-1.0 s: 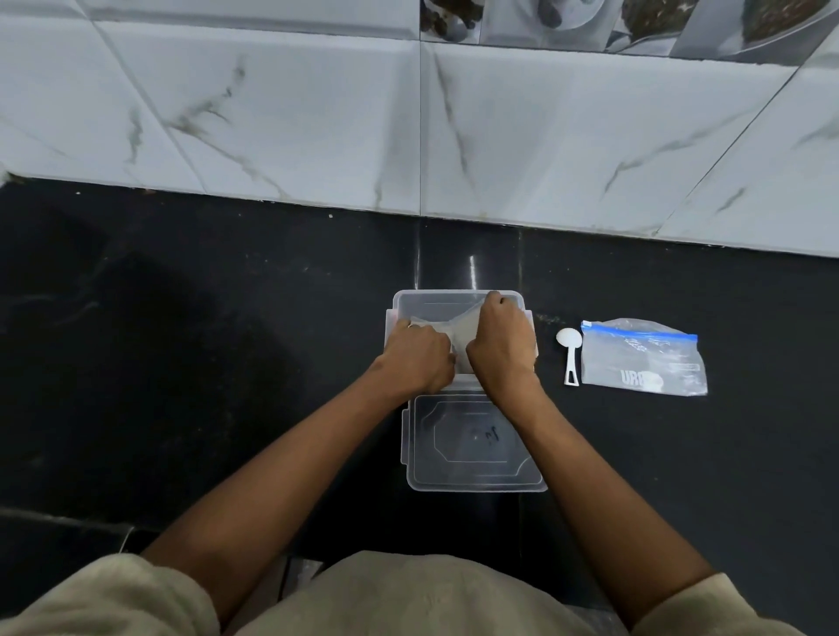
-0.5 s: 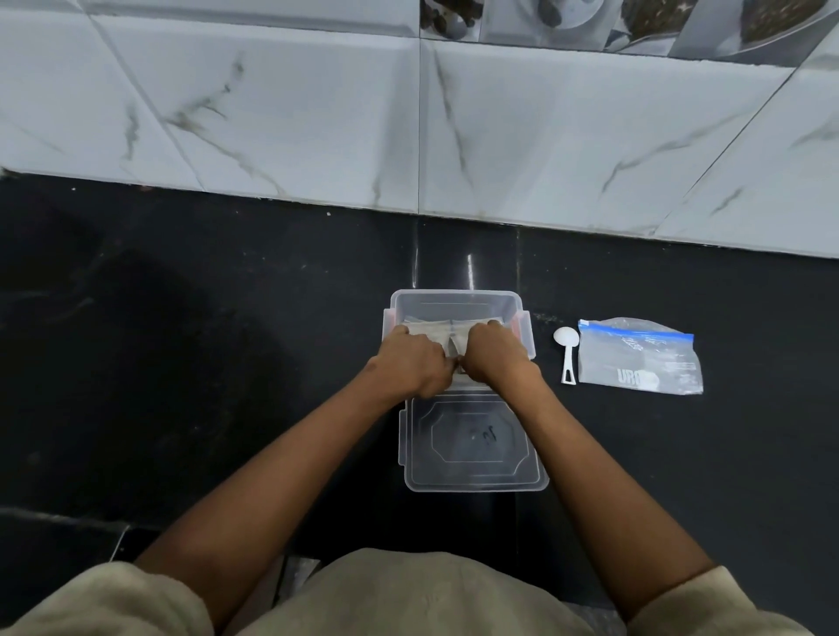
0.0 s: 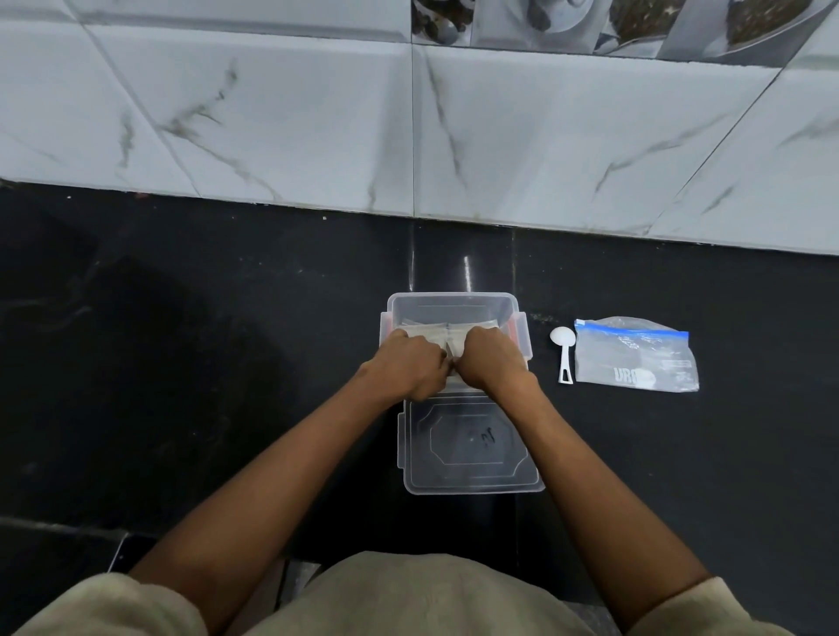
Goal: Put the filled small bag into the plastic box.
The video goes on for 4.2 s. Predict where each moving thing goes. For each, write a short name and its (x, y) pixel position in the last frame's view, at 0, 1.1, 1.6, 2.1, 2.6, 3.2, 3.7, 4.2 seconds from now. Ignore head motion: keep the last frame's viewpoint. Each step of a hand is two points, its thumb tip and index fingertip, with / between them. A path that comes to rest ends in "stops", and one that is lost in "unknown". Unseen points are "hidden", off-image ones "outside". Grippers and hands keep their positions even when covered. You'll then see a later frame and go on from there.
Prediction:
clear plastic lid: (469, 443) (479, 455) (484, 362) (453, 327) (453, 335) (460, 336) (473, 330) (472, 331)
clear plastic box with red latches: (454, 340) (454, 340) (454, 340) (454, 340) (454, 340) (458, 346) (471, 342) (472, 342)
small filled bag, mixed contents: (427, 333) (424, 350) hidden hidden hidden hidden hidden hidden
left hand: (449, 353)/(437, 370) (399, 454)/(409, 448) (381, 375)/(393, 360) (388, 341)/(386, 318) (380, 332)/(375, 323) (385, 323)/(391, 326) (404, 312)/(398, 320) (406, 329)/(401, 334)
right hand: (459, 355)/(470, 358) (561, 444)/(554, 432) (583, 365)/(573, 354) (518, 350)/(524, 325) (528, 334)/(528, 329) (526, 346)/(523, 349) (538, 344)/(542, 349) (542, 345)/(546, 354)

